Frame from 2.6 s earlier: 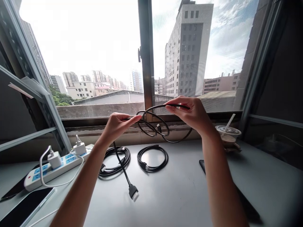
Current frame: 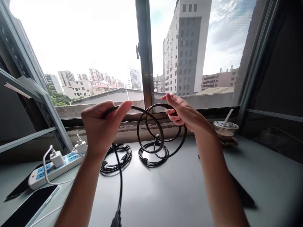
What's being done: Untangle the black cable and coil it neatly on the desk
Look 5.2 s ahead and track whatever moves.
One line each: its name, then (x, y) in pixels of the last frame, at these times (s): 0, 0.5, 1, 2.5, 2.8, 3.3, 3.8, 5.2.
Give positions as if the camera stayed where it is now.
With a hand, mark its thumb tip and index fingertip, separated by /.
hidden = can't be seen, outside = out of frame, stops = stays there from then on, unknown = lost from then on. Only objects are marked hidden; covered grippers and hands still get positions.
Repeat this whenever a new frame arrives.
black HDMI cable: (152, 128) (148, 121) (145, 115) (153, 111) (143, 109) (136, 114) (135, 117) (134, 111)

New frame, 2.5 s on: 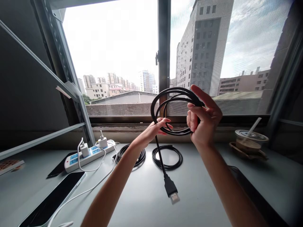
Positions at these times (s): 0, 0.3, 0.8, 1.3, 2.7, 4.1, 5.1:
black HDMI cable: (175, 113) (165, 112) (159, 116) (158, 119) (161, 114) (160, 117) (165, 123)
left hand: (167, 119)/(171, 123) (156, 107)/(156, 113) (158, 113)/(157, 109) (164, 119)/(161, 112) (147, 109)/(143, 107) (152, 106)/(152, 108) (145, 103)/(149, 119)
right hand: (188, 105)/(187, 91) (176, 107)/(174, 100) (168, 116)/(173, 101) (168, 117)/(164, 118) (170, 112)/(173, 130) (162, 123)/(160, 128) (157, 126)/(149, 123)

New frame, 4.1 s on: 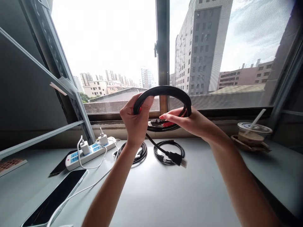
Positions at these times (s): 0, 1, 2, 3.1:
black HDMI cable: (162, 109) (167, 116) (169, 145) (170, 151)
left hand: (153, 97)/(153, 100) (145, 96)/(149, 113) (158, 142)/(159, 136) (158, 139)/(160, 137)
right hand: (164, 117)/(161, 122) (158, 119)/(150, 117) (167, 133)/(165, 132) (178, 136)/(178, 135)

